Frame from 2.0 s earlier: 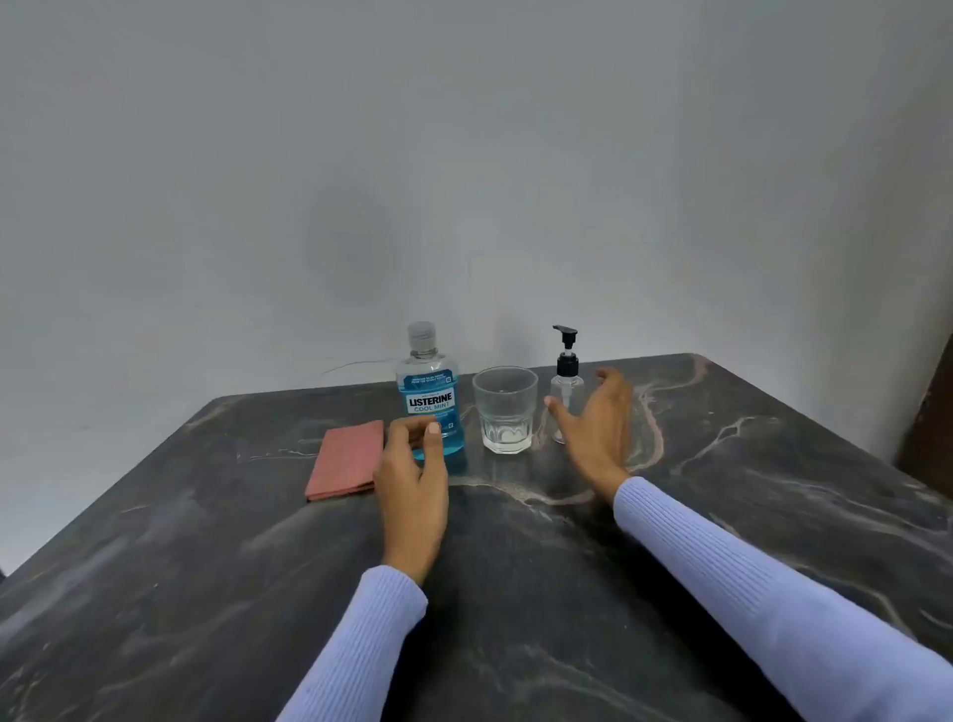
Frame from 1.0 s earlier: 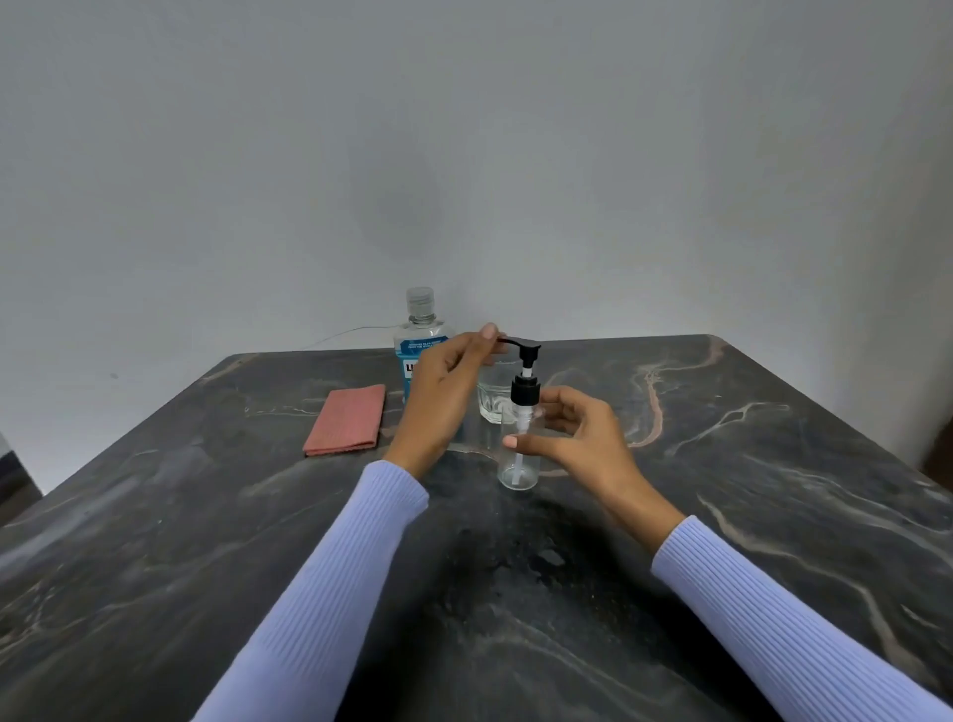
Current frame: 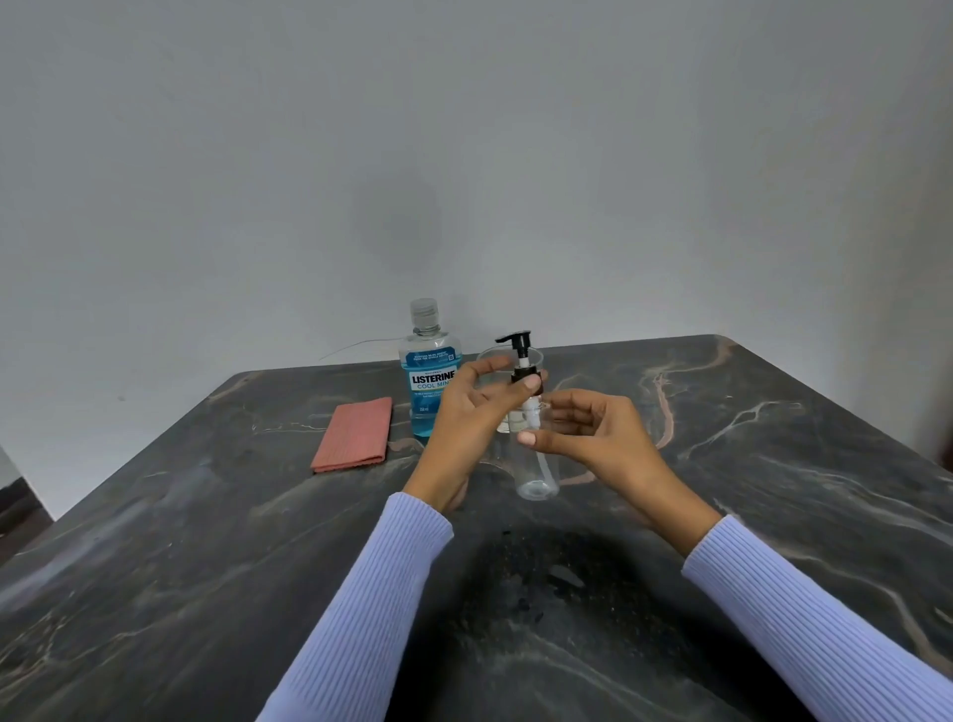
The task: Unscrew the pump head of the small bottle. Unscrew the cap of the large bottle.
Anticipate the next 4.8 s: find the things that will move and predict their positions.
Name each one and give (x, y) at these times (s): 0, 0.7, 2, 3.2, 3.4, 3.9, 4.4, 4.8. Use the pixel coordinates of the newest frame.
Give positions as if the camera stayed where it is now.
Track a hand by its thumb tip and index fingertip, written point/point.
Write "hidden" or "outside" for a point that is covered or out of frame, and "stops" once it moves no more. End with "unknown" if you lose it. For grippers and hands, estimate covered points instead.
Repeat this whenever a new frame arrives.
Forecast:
small clear plastic bottle: (535, 454) (535, 453) (540, 453) (470, 481) (439, 481) (422, 480) (431, 487) (431, 487)
black pump head with white tube: (526, 378) (526, 377) (515, 373) (384, 477) (365, 487) (360, 491) (376, 489) (376, 489)
left hand: (535, 386)/(518, 363) (527, 387)/(486, 348) (525, 379)/(511, 362) (402, 470)/(355, 480) (387, 483)/(359, 498) (378, 459)/(355, 478) (355, 354)/(367, 355) (367, 366)/(374, 364)
right hand: (521, 444)/(532, 403) (523, 442)/(530, 401) (518, 451)/(526, 404) (459, 489)/(468, 438) (426, 489)/(440, 438) (406, 495)/(427, 436) (496, 401)/(510, 373) (446, 364)/(461, 326)

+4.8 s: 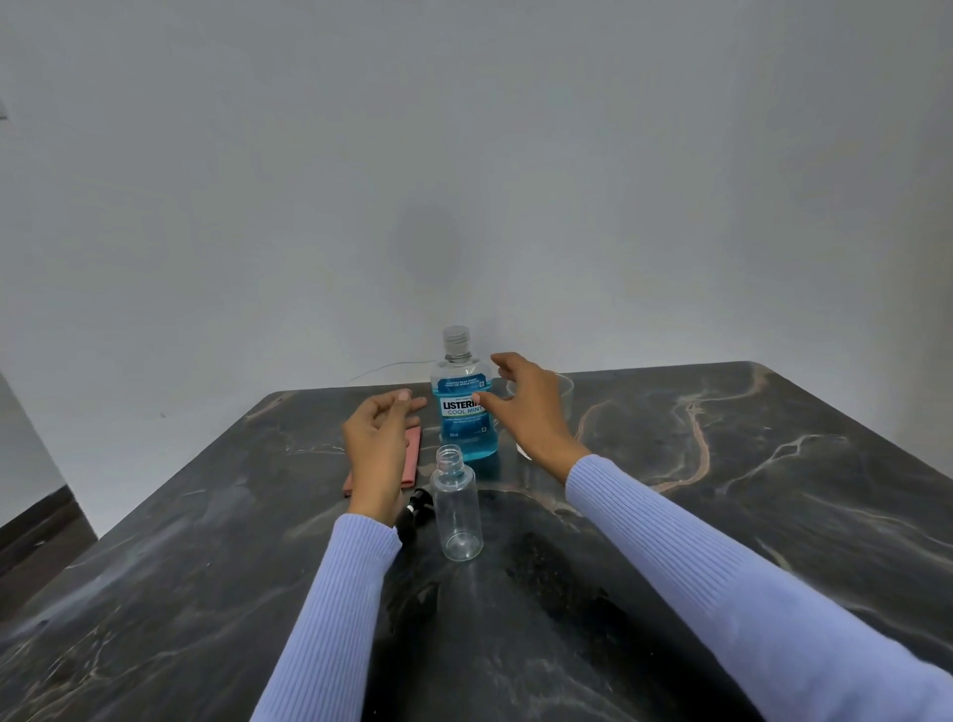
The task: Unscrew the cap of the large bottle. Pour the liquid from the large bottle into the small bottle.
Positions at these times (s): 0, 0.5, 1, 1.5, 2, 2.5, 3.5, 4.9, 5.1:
large Listerine mouthwash bottle: (463, 400) (466, 407) (532, 449) (577, 463) (577, 466) (577, 465) (623, 497) (558, 465) (546, 463)
translucent white bottle cap: (456, 339) (458, 344) (528, 374) (577, 381) (571, 380) (571, 377) (643, 412) (670, 565) (670, 565)
left hand: (401, 392)/(407, 390) (409, 395)/(413, 391) (421, 383)/(428, 381) (581, 370)/(573, 331) (592, 369)/(573, 351) (572, 393)/(549, 346) (667, 402)/(630, 400) (467, 476)/(431, 424) (479, 503)/(443, 439)
right hand: (477, 391)/(492, 353) (472, 387)/(488, 368) (547, 433)/(561, 401) (601, 443)/(602, 402) (593, 446)/(602, 403) (594, 450)/(608, 410) (632, 460)/(665, 375) (567, 455)/(579, 413) (555, 459)/(566, 411)

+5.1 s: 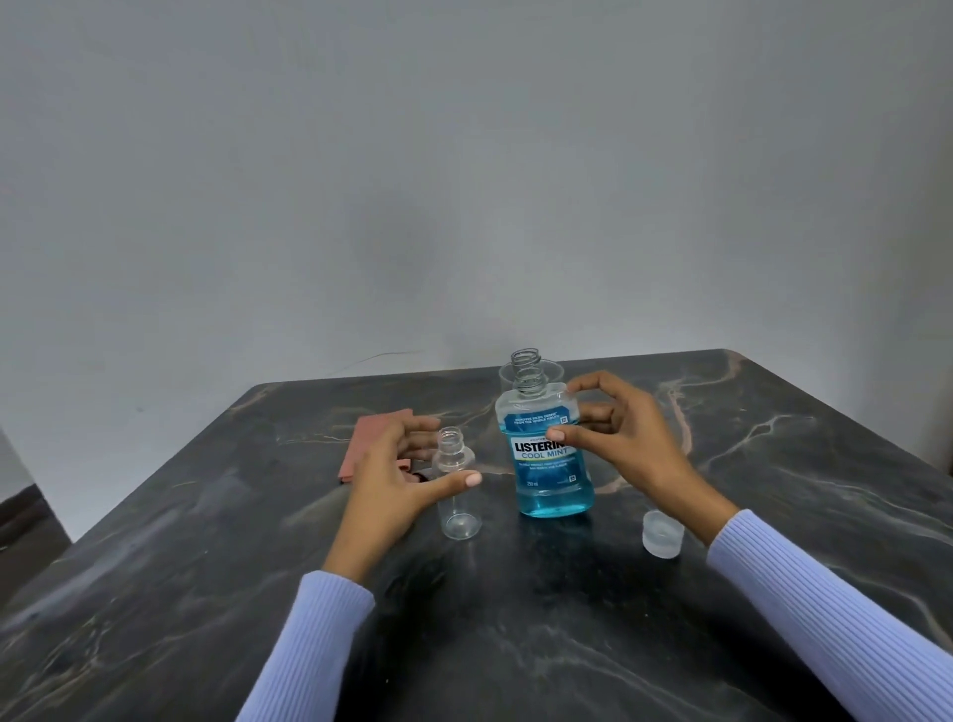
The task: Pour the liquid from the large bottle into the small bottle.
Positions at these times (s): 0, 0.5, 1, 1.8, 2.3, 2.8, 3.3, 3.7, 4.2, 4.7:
large Listerine mouthwash bottle: (543, 442) (540, 455) (549, 457) (562, 449) (564, 443) (569, 435) (568, 432) (568, 431) stops
left hand: (481, 481)/(443, 421) (479, 486)/(453, 456) (476, 490)/(452, 449) (475, 486)/(459, 458) (476, 487)/(458, 461) (475, 487)/(457, 465) (475, 487)/(458, 463) (473, 487)/(457, 461) stops
right hand: (553, 438)/(561, 393) (531, 440)/(508, 381) (535, 438)/(498, 385) (540, 431)/(500, 389) (536, 428)/(495, 390) (543, 425)/(499, 391) (536, 420)/(491, 385) stops

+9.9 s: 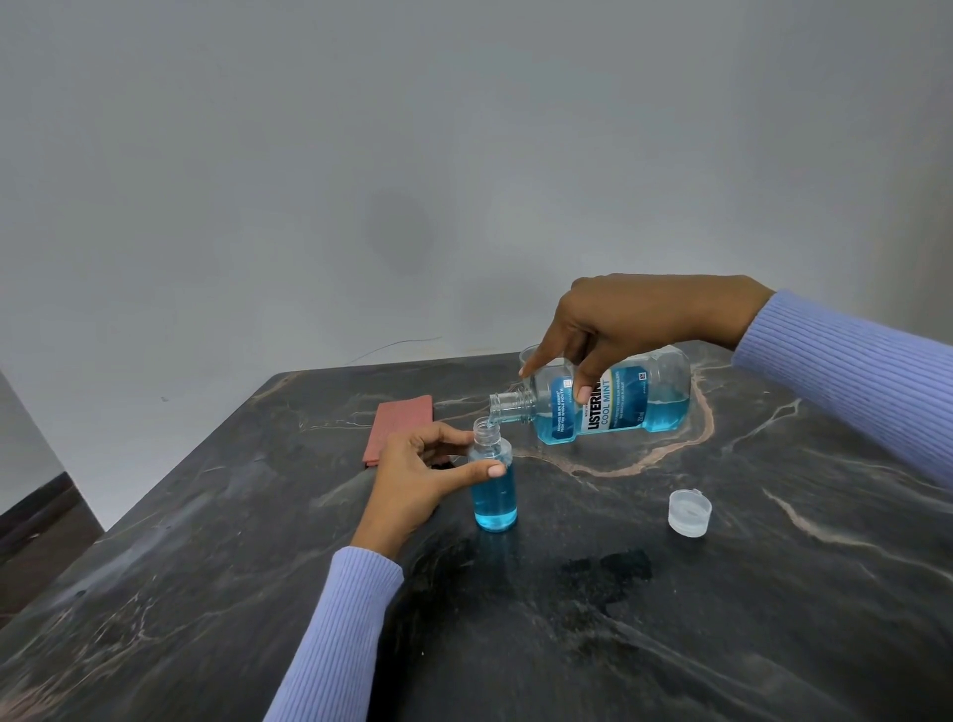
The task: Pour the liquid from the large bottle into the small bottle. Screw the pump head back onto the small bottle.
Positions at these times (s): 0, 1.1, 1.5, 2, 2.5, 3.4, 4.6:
black pump head with white tube: hidden hidden (445, 471) (445, 471) (445, 471) (445, 471) (426, 486)
large Listerine mouthwash bottle: (600, 396) (598, 420) (606, 422) (586, 435) stops
left hand: (498, 466)/(482, 436) (499, 464)/(481, 437) (501, 469)/(484, 438) (502, 468)/(484, 440) (500, 470)/(484, 442) (467, 421)/(479, 430) (440, 472)/(406, 475)
right hand: (561, 391)/(512, 365) (572, 404)/(528, 374) (603, 408)/(576, 364) (609, 432)/(605, 379) (622, 431)/(630, 372) (473, 490)/(501, 446) (472, 505)/(497, 466)

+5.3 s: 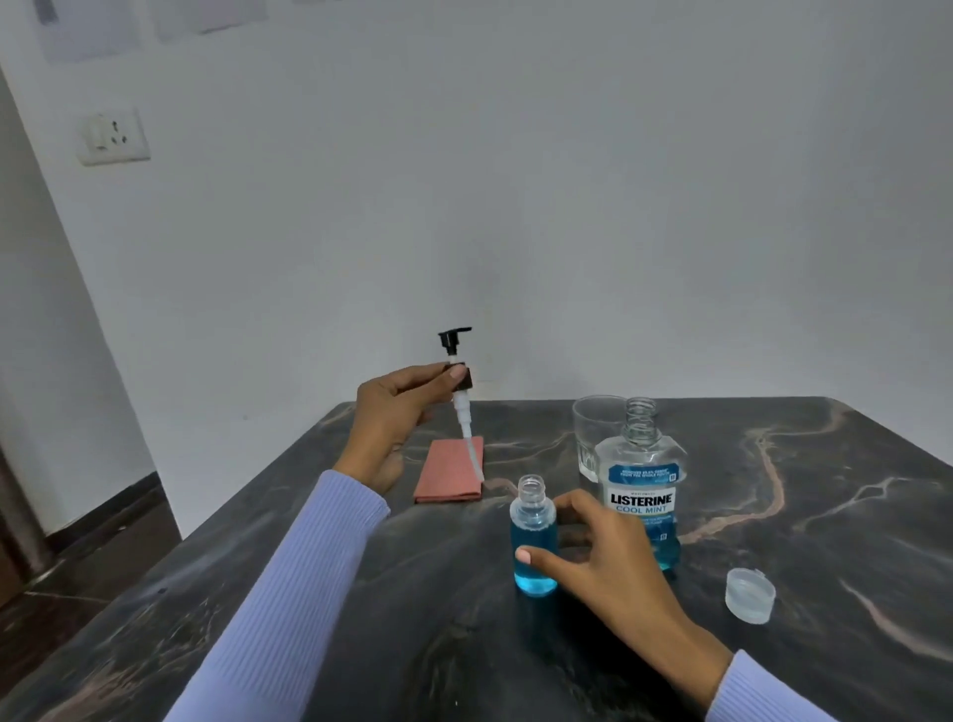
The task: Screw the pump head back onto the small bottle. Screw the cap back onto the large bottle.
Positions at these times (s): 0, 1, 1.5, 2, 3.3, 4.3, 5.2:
small clear plastic bottle: (533, 539) (534, 539) (536, 544) (535, 545) (531, 546) (520, 544) (538, 558)
black pump head with white tube: (459, 377) (529, 432) (530, 482) (532, 483) (527, 486) (517, 485) (527, 492)
left hand: (464, 373)/(459, 366) (532, 433)/(526, 410) (552, 485)/(527, 460) (539, 488)/(525, 450) (532, 502)/(530, 469) (523, 495)/(517, 465) (611, 576)/(574, 527)
right hand: (515, 557)/(537, 519) (513, 552)/(536, 512) (516, 553)/(539, 509) (517, 551)/(540, 508) (517, 552)/(533, 506) (506, 549)/(528, 501) (710, 575)/(719, 565)

